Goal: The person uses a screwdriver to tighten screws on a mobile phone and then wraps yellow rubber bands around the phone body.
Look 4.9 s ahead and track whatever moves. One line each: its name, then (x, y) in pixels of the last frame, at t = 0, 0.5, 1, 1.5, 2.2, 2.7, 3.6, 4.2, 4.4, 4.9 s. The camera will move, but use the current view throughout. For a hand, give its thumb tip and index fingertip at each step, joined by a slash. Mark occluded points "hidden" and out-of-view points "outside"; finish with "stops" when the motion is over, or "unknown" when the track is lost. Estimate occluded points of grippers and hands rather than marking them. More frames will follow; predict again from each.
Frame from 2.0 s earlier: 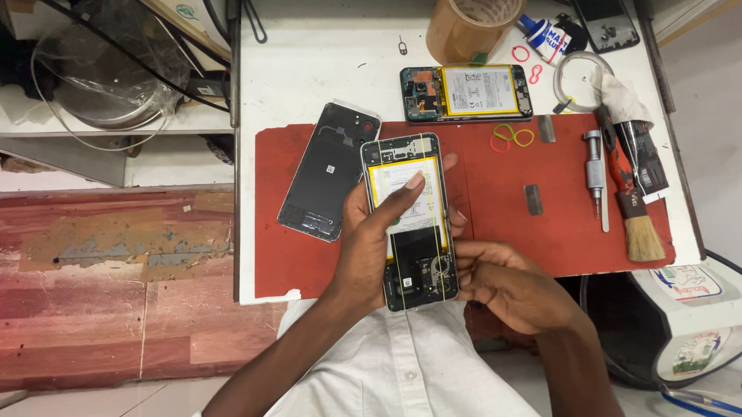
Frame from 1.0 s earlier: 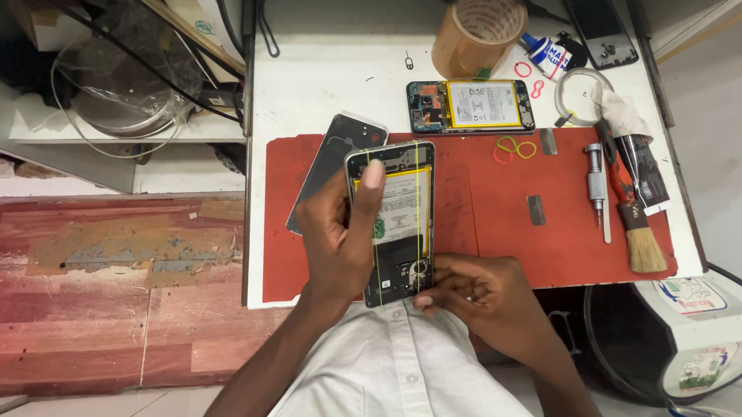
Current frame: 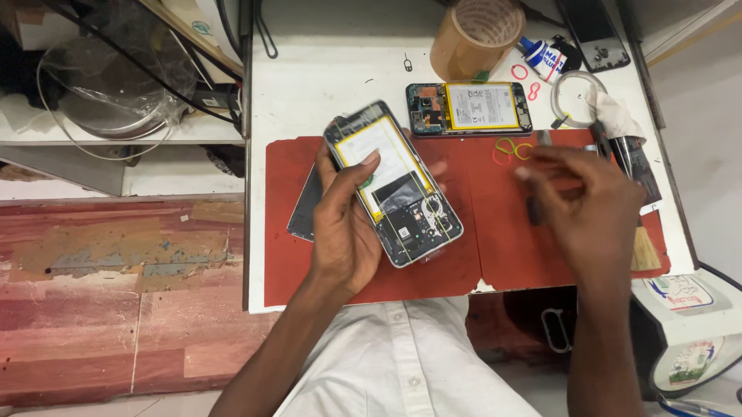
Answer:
opened smartphone with green battery sticker: (393, 184) (397, 204) (425, 208) (385, 192) (442, 273) (435, 272) (468, 275) (443, 266) (428, 259) (404, 212)
yellow rubber band: (524, 152) (494, 177) (467, 212) (477, 247) (490, 299) (504, 282) (492, 293) (485, 244) (464, 225) (401, 160)
left hand: (371, 156)/(359, 124) (434, 195)/(435, 165) (472, 225)/(465, 213) (425, 211)/(407, 212) (439, 294)/(465, 191) (459, 266)/(442, 154) (459, 297)/(498, 249) (462, 279)/(484, 160) (445, 268)/(446, 157) (397, 172)/(366, 121)
right hand: (523, 173)/(536, 151) (509, 189)/(507, 180) (479, 221)/(474, 215) (526, 309)/(499, 280) (481, 333)/(465, 228) (561, 326)/(531, 346) (473, 296)/(465, 235) (495, 238)/(480, 223) (538, 177)/(529, 155) (503, 169)/(510, 149)

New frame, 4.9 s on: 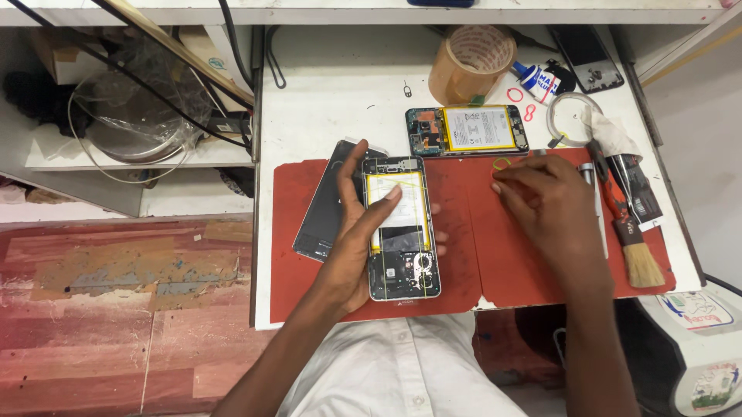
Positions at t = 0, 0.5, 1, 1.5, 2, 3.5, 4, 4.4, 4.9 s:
opened smartphone with green battery sticker: (401, 228) (400, 221) (396, 215) (407, 210) (396, 204) (446, 313) (453, 317) (468, 298) (446, 308)
yellow rubber band: (397, 180) (390, 176) (383, 175) (387, 170) (362, 171) hidden hidden hidden hidden
red rubber band: (499, 178) (474, 205) (454, 228) (516, 226) (465, 239) (505, 314) (546, 287) (535, 288) (536, 294)
left hand: (393, 191)/(365, 145) (432, 229)/(434, 202) (440, 218)/(430, 222) (438, 218)/(429, 217) (412, 218)/(412, 186) (458, 338)/(478, 259) (453, 310)/(447, 237) (469, 305)/(442, 227) (455, 301)/(441, 230)
right hand: (497, 187)/(502, 168) (483, 215)/(481, 205) (477, 231)/(461, 222) (539, 249)/(520, 185) (449, 282)/(450, 201) (524, 370)/(498, 333) (700, 358)/(692, 283) (546, 311)/(653, 183) (537, 305)/(633, 210)

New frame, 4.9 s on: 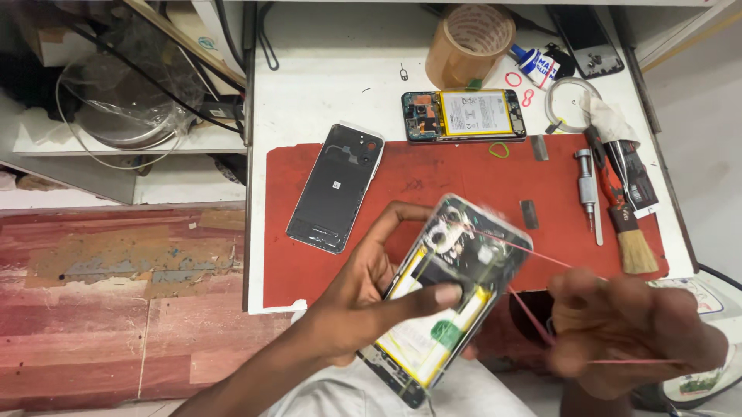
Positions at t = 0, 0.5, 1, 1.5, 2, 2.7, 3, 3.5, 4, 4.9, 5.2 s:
opened smartphone with green battery sticker: (444, 301) (480, 274) (451, 281) (404, 244) (400, 217) (394, 195) (403, 218) (434, 279) (450, 288) (446, 220) (456, 212)
red rubber band: (539, 290) (554, 246) (481, 274) (434, 198) (412, 169) (398, 146) (420, 168) (476, 265) (502, 279) (471, 157) (471, 153)
green rubber band: (499, 149) (499, 149) (499, 149) (499, 149) (479, 169) (434, 237) (504, 273) (495, 285) (488, 291) (540, 229) (543, 239)
left hand: (454, 295)/(440, 220) (463, 297)/(486, 244) (429, 303)/(462, 253) (417, 239)/(395, 175) (406, 200)/(417, 163) (411, 220)/(404, 214) (405, 241)/(395, 239) (408, 304)/(475, 223) (426, 303)/(481, 229) (424, 209)/(433, 182) (442, 217)/(431, 186)
right hand: (539, 300)/(643, 204) (506, 280)/(529, 178) (495, 307)/(471, 271) (559, 159)/(556, 146) (495, 180)/(497, 168) (460, 257)/(452, 262) (592, 285)/(568, 256) (500, 321)/(480, 226) (491, 327)/(467, 245) (740, 279)/(699, 255) (637, 259)/(681, 161)

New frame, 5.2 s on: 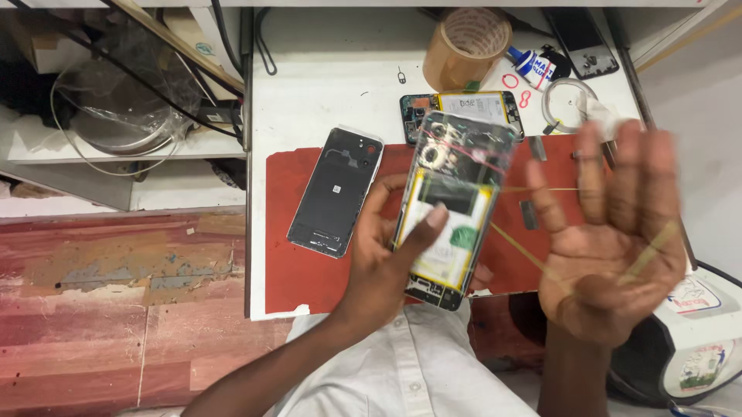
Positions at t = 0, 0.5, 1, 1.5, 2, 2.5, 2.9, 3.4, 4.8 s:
opened smartphone with green battery sticker: (452, 211) (452, 290) (442, 284) (418, 265) (407, 234) (408, 233) (406, 230) (407, 228) (394, 193)
red rubber band: (466, 152) (476, 216) (485, 280) (464, 239) (432, 187) (430, 185) (425, 183) (425, 181) (401, 136)
green rubber band: (539, 237) (469, 275) (447, 279) (429, 257) (416, 213) (413, 212) (410, 210) (412, 208) (395, 176)
yellow rubber band: (555, 124) (555, 124) (555, 124) (555, 124) (555, 124) (555, 126) (550, 125) (583, 103) (531, 254)
left hand: (438, 216)/(427, 186) (440, 307)/(471, 273) (421, 298)/(431, 263) (423, 273)/(411, 218) (405, 231)/(393, 190) (408, 229)/(401, 200) (404, 228)/(396, 195) (403, 227)/(393, 192) (407, 208)/(363, 135)
right hand: (632, 255)/(675, 156) (461, 314)/(438, 265) (494, 315)/(469, 259) (473, 253)/(469, 205) (574, 128)/(582, 115) (571, 117)/(570, 121) (563, 130)/(562, 114) (597, 103)/(596, 99) (526, 293)/(515, 179)

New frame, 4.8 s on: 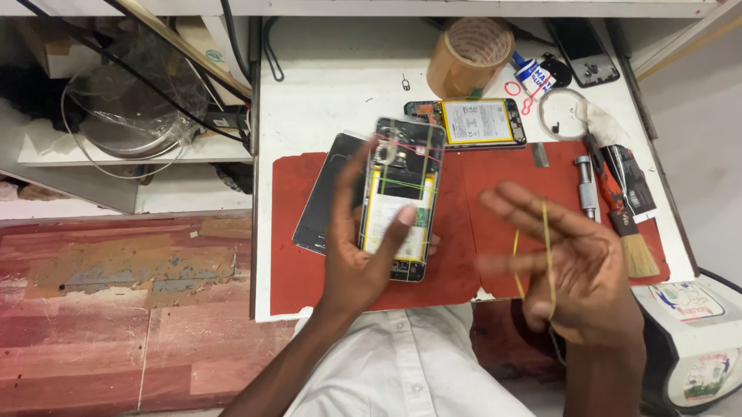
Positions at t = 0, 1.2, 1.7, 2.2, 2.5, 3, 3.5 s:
opened smartphone with green battery sticker: (401, 199) (432, 242) (431, 236) (428, 239) (425, 241) (421, 240) (413, 240)
green rubber band: (402, 183) (398, 253) (397, 249) (392, 250) (389, 254) (385, 254) (381, 255)
yellow rubber band: (533, 255) (517, 256) (502, 243) (498, 245) (488, 253) (477, 250) (471, 249)
left hand: (413, 214)/(371, 144) (414, 285)/(447, 196) (416, 284)/(431, 206) (413, 281)/(422, 195) (408, 288)/(432, 192) (405, 289)/(438, 198) (403, 289)/(448, 194)
right hand: (530, 296)/(518, 186) (496, 291)/(500, 210) (504, 266)/(495, 199) (493, 268)/(490, 205) (475, 280)/(484, 205) (465, 274)/(477, 206) (467, 272)/(472, 209)

